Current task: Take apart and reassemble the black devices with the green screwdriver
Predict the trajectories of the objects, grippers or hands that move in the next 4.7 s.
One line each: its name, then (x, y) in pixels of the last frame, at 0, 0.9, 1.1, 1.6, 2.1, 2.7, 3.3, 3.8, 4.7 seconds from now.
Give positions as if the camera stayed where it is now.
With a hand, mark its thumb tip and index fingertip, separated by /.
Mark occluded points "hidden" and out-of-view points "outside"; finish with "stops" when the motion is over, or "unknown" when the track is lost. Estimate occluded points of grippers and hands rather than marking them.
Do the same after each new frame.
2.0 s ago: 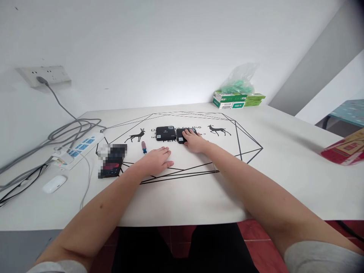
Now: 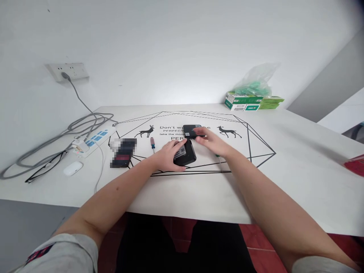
black box-shaped device: (185, 154) (190, 159) (190, 160) (190, 160) stops
green and black screwdriver: (218, 156) (203, 134) (202, 134) (199, 135) (200, 135) (200, 136) (201, 135) (200, 134) (200, 132)
left hand: (185, 170)/(185, 138) (190, 174)/(193, 151) stops
right hand: (194, 140)/(194, 132) (198, 129)/(200, 120) (195, 131)/(198, 122) (203, 128)/(196, 123) (201, 129)/(202, 127) (208, 129)/(196, 126) (202, 131)/(197, 123) (195, 133)/(198, 123) (198, 130)/(208, 121)

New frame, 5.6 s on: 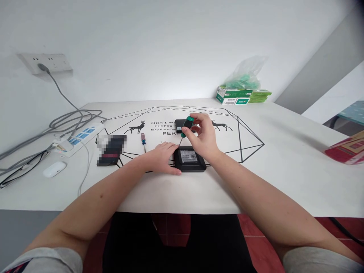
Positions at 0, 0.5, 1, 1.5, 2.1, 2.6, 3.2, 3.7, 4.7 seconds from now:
right hand: (183, 128)/(189, 117) (183, 128)/(189, 116) (184, 128)/(189, 116) (183, 128)/(189, 116) (180, 131)/(185, 118) (185, 131)/(180, 117) (188, 129)/(181, 121) (183, 129)/(187, 120) (182, 130)/(189, 118)

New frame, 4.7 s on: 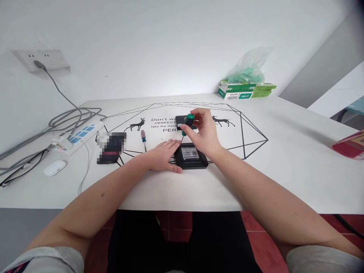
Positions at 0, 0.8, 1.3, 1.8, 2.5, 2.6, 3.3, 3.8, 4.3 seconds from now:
right hand: (182, 126)/(189, 114) (186, 126)/(182, 116) (182, 127)/(183, 115) (184, 126)/(187, 113) (187, 125)/(184, 112) (186, 125)/(183, 111) (185, 124)/(188, 110) (184, 126)/(183, 112) (187, 125)/(182, 112)

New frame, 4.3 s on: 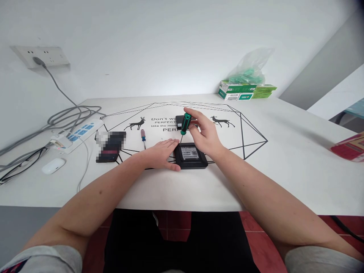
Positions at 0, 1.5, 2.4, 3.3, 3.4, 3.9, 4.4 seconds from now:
green and black screwdriver: (185, 126) (191, 121) (190, 129) (184, 134) stops
left hand: (183, 171)/(181, 140) (178, 146)/(176, 147) (185, 170)/(186, 145) (183, 165)/(183, 142) stops
right hand: (188, 125)/(182, 111) (191, 121)/(196, 108) (188, 124)/(190, 114) (183, 134)/(180, 122) (180, 135)/(179, 123) (185, 129)/(179, 120) (188, 125)/(179, 127)

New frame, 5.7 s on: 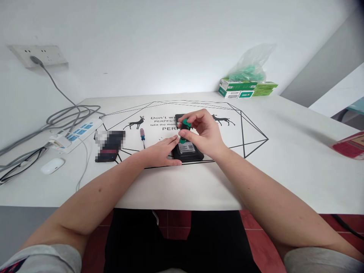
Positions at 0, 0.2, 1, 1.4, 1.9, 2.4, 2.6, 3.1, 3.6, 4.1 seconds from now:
green and black screwdriver: (184, 133) (185, 133) (183, 132) (182, 133) (184, 133) (184, 130) (185, 130) (189, 122) (195, 118) (210, 133)
left hand: (182, 164)/(183, 142) (183, 164)/(182, 142) (182, 164)/(183, 142) (182, 163)/(181, 142) (181, 163)/(182, 141) (181, 163)/(182, 141) (182, 164)/(181, 141) (175, 146)/(173, 149) (157, 135)/(161, 137) (148, 134)/(144, 131)
right hand: (180, 131)/(188, 124) (181, 130)/(186, 120) (175, 136)/(187, 122) (188, 127)/(177, 121) (182, 130)/(178, 121) (179, 129)/(182, 116) (180, 127)/(185, 114) (186, 120)/(194, 110) (193, 113)/(201, 104) (203, 127)/(204, 122)

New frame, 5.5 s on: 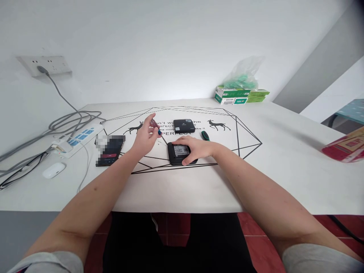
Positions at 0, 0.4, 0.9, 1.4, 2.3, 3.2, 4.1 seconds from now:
small red and blue screwdriver: (156, 128) (153, 129) (152, 132) (151, 133) (154, 136) (159, 139) (146, 140)
left hand: (158, 129)/(155, 115) (158, 131)/(151, 119) (157, 132)/(150, 122) (156, 134)/(148, 125) (158, 136)/(151, 127) (163, 139)/(158, 130) (177, 163)/(172, 133)
right hand: (183, 166)/(171, 144) (182, 166)/(171, 144) (182, 166)/(171, 144) (182, 169)/(170, 145) (186, 169)/(170, 146) (184, 170)/(169, 145) (175, 161)/(170, 142)

